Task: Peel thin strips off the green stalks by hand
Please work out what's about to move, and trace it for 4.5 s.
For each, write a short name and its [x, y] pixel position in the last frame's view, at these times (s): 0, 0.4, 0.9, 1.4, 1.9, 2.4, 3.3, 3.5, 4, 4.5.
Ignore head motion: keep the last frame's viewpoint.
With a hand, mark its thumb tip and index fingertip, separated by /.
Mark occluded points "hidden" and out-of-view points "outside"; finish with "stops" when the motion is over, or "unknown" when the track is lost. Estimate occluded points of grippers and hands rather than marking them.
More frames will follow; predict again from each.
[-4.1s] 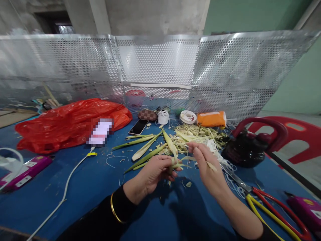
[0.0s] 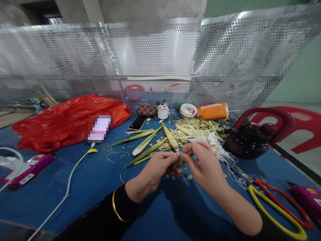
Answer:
green stalk with split husk: [180, 161] [178, 158] [185, 176] [190, 181] [191, 185] [189, 182] [178, 167] [179, 168] [183, 168] [173, 155]
left hand: [184, 154]/[185, 162] [180, 151]/[181, 160] [186, 172]/[184, 178] [193, 177]/[190, 185] [197, 187]/[189, 193] [195, 173]/[195, 188] [184, 158]/[188, 162] [184, 156]/[187, 170] [185, 161]/[193, 169] [173, 148]/[178, 155]
right hand: [185, 153]/[185, 156] [187, 149]/[186, 152] [179, 162]/[182, 166] [182, 150]/[186, 158] [191, 141]/[193, 149] [187, 144]/[190, 151] [186, 146]/[186, 158] [181, 151]/[183, 158] [188, 145]/[189, 154] [179, 151]/[183, 165]

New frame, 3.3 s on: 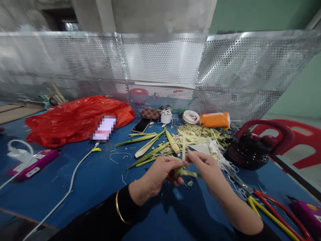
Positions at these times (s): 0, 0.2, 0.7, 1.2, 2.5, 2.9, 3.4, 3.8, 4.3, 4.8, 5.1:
green stalk with split husk: [180, 171] [181, 172] [184, 173] [176, 159] [174, 157] [176, 161] [173, 163] [172, 162] [176, 163] [178, 167] [180, 167]
left hand: [186, 163]/[189, 167] [187, 161]/[188, 174] [187, 166]/[194, 174] [175, 152]/[180, 159] [181, 155]/[180, 153] [179, 153]/[179, 154] [179, 150]/[178, 154] [178, 152]/[177, 150] [186, 159]/[185, 167] [188, 169]/[186, 172] [189, 173]/[190, 174]
right hand: [188, 151]/[188, 163] [183, 155]/[185, 162] [190, 150]/[191, 159] [181, 156]/[185, 169] [182, 161]/[183, 164] [177, 165]/[182, 176] [175, 171]/[176, 180] [189, 157]/[187, 162] [184, 156]/[184, 162] [192, 150]/[191, 151] [219, 140]/[228, 130]

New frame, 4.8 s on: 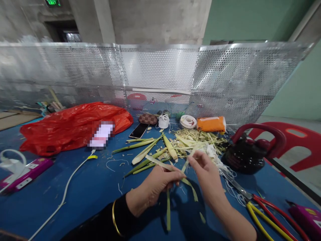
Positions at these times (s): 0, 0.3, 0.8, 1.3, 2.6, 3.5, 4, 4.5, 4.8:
green stalk with split husk: [176, 174] [178, 174] [182, 183] [184, 186] [183, 186] [181, 176] [175, 169] [175, 171] [176, 173]
left hand: [186, 176]/[184, 179] [187, 180]/[188, 181] [187, 193]/[185, 198] [192, 199]/[188, 203] [193, 185]/[193, 195] [188, 175]/[185, 189] [180, 163]/[178, 174] [183, 170]/[178, 180] [183, 171]/[179, 177]
right hand: [189, 157]/[189, 157] [215, 145]/[224, 135] [177, 171]/[180, 175] [179, 168]/[183, 173] [183, 159]/[181, 164] [183, 162]/[187, 169] [181, 166]/[185, 172] [185, 164]/[189, 172] [186, 163]/[191, 171]

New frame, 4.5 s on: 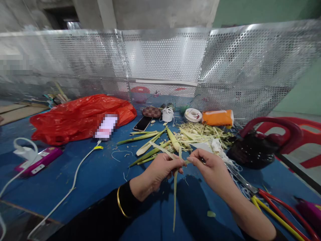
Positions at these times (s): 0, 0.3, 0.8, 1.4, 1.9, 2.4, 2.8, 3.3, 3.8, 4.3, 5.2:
green stalk with split husk: [179, 163] [180, 164] [176, 156] [177, 161] [177, 157] [176, 157] [176, 157] [177, 159] [176, 157] [177, 158] [181, 163]
left hand: [187, 162]/[181, 171] [186, 163]/[183, 168] [182, 153]/[180, 161] [182, 156]/[177, 155] [181, 156]/[178, 152] [186, 159]/[183, 159] [185, 159]/[183, 161] [182, 151]/[181, 162] [183, 158]/[183, 160] [182, 154]/[180, 157] [186, 162]/[185, 163]
right hand: [189, 156]/[193, 164] [191, 155]/[195, 163] [191, 156]/[191, 161] [180, 165]/[185, 177] [190, 155]/[185, 158] [186, 157]/[187, 165] [187, 160]/[190, 170] [188, 158]/[191, 167] [186, 161]/[187, 169] [184, 158]/[186, 168] [196, 149]/[201, 166]

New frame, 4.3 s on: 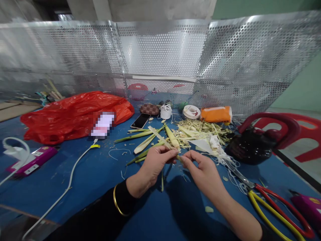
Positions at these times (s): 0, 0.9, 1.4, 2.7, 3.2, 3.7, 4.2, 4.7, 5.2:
green stalk with split husk: [175, 155] [178, 161] [184, 169] [175, 154] [171, 157] [173, 155] [178, 163] [177, 159] [170, 151]
left hand: [180, 151]/[178, 154] [184, 159]/[183, 161] [190, 173]/[191, 176] [177, 148]/[178, 156] [183, 154]/[178, 154] [178, 149]/[179, 152] [189, 163]/[184, 164] [181, 151]/[182, 157] [177, 148]/[174, 150]
right hand: [182, 156]/[184, 165] [194, 146]/[199, 164] [184, 158]/[183, 164] [187, 151]/[185, 158] [180, 160]/[185, 170] [186, 150]/[185, 161] [184, 154]/[187, 160] [188, 148]/[185, 155] [182, 157]/[186, 165]

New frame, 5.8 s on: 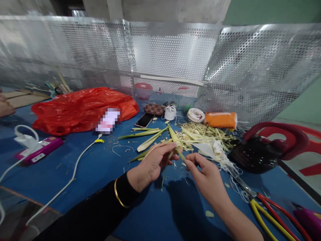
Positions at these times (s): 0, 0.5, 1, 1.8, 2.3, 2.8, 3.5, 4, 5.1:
green stalk with split husk: [175, 151] [177, 153] [183, 163] [182, 160] [182, 159] [179, 155] [177, 154] [182, 167] [179, 177]
left hand: [178, 145]/[178, 148] [181, 150]/[179, 151] [191, 165]/[188, 166] [186, 156]/[186, 156] [185, 157]/[187, 156] [184, 153]/[185, 151] [177, 148]/[182, 150] [191, 165]/[189, 172] [189, 179]/[188, 183]
right hand: [186, 159]/[187, 168] [185, 157]/[183, 163] [188, 156]/[192, 162] [188, 157]/[186, 164] [186, 156]/[184, 162] [188, 155]/[188, 164] [188, 157]/[190, 169] [186, 156]/[190, 166] [180, 165]/[177, 166]

